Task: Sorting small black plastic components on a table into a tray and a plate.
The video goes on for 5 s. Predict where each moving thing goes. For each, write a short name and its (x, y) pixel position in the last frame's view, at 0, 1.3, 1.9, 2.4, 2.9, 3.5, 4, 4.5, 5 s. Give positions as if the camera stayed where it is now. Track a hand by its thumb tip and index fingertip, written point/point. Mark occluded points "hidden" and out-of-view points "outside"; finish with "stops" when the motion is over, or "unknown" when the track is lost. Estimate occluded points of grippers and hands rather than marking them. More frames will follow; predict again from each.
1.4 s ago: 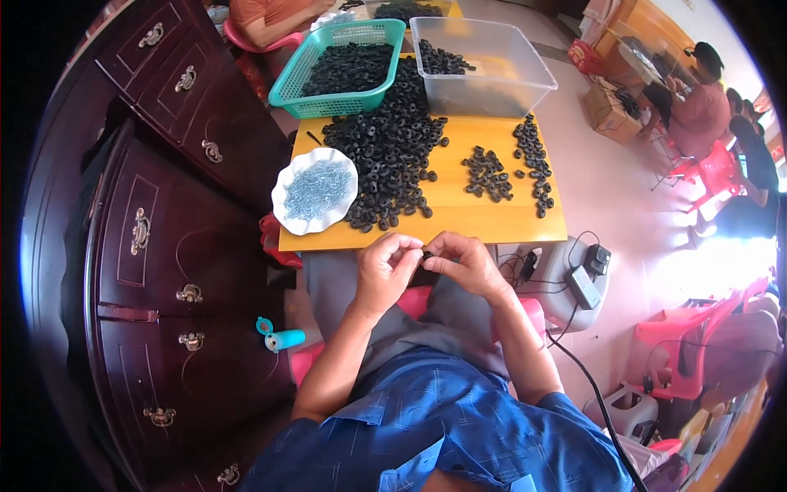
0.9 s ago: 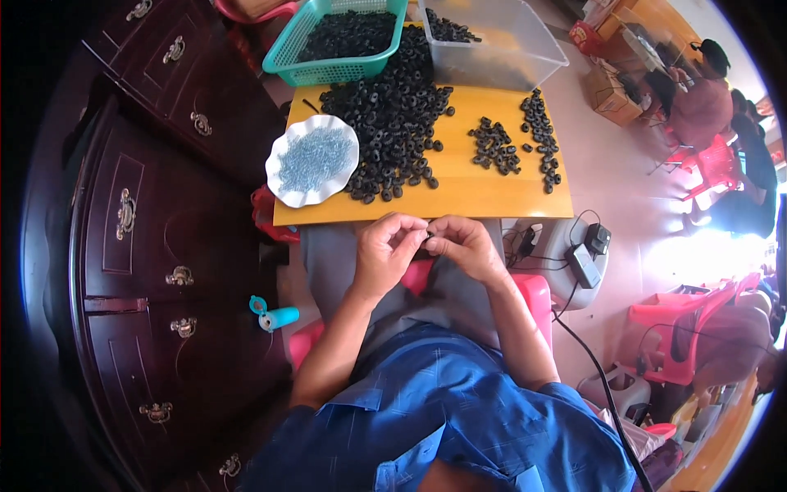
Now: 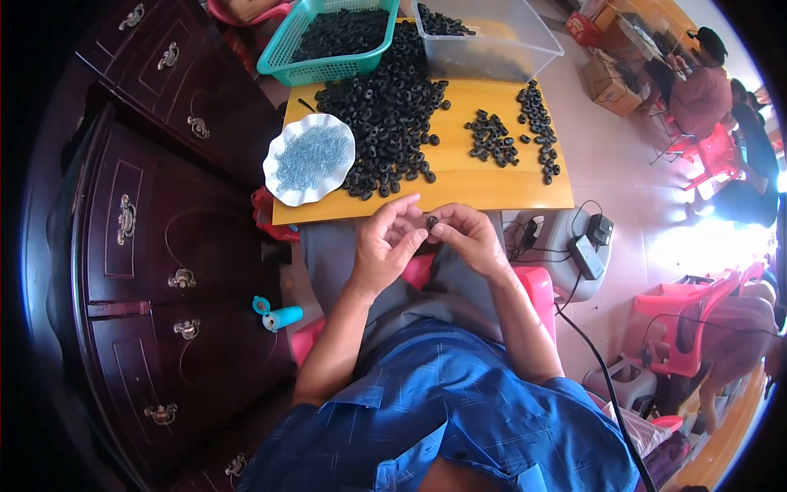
small black plastic ring: (432, 223) (413, 220) (429, 234) (431, 236) (426, 232) (425, 233) (427, 213) (434, 196) (409, 157)
small black plastic insert: hidden hidden (436, 233) (437, 234) (429, 229) (428, 232) (429, 211) (435, 195) (411, 157)
left hand: (423, 232)/(423, 214) (414, 229)/(414, 215) (423, 237)/(424, 226) (425, 237)/(425, 230) (423, 235)/(420, 229) (423, 231)/(425, 224) (428, 223)/(431, 196) (437, 202)/(444, 182) (415, 170)/(413, 149)
right hand: (436, 226)/(430, 218) (521, 161)/(521, 164) (448, 223)/(439, 224) (445, 226)/(438, 226) (437, 227)/(438, 228) (434, 231)/(430, 230) (440, 210)/(425, 214) (446, 189)/(435, 193) (454, 189)/(446, 194)

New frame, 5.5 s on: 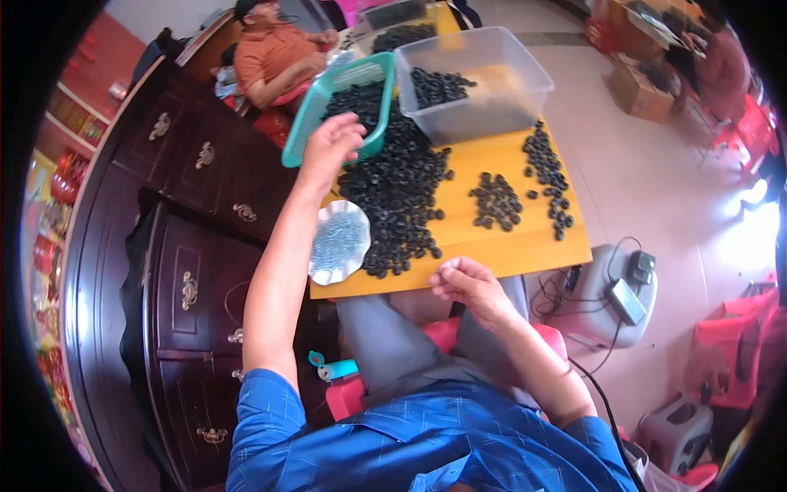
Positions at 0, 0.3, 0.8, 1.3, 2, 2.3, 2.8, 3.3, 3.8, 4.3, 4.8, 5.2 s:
left hand: (359, 137)/(356, 123) (475, 210)/(476, 203) (508, 211)/(508, 210) (510, 208)/(508, 205) (322, 190)/(321, 186) (321, 193)/(321, 190) (326, 182)/(328, 180) (324, 177)/(329, 174) (324, 186)/(324, 183) (334, 187)/(335, 184) (329, 185)/(330, 182) (336, 187)/(335, 185)
right hand: (448, 267)/(442, 270) (438, 275)/(433, 278) (429, 284)/(427, 286) (429, 285)/(424, 285) (433, 288)/(430, 289) (437, 289)/(434, 290) stops

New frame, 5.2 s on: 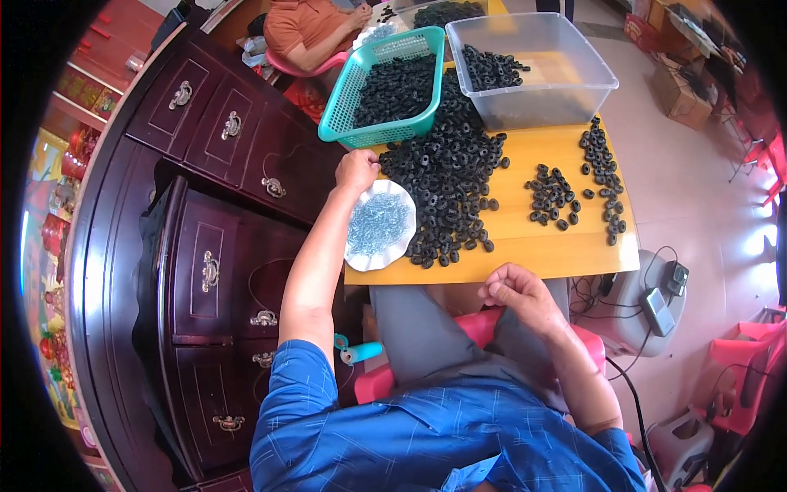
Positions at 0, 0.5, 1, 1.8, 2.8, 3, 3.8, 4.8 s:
small black plastic ring: (376, 161) (375, 174) (473, 270) (487, 278) (487, 280) (491, 280) (481, 281) hidden
left hand: (377, 165)/(376, 163) (377, 179)/(376, 177) (468, 275)/(480, 242) (476, 285)/(483, 271) (480, 283)/(482, 277) (483, 286)/(484, 280) (472, 275)/(478, 268) (367, 171)/(365, 168)

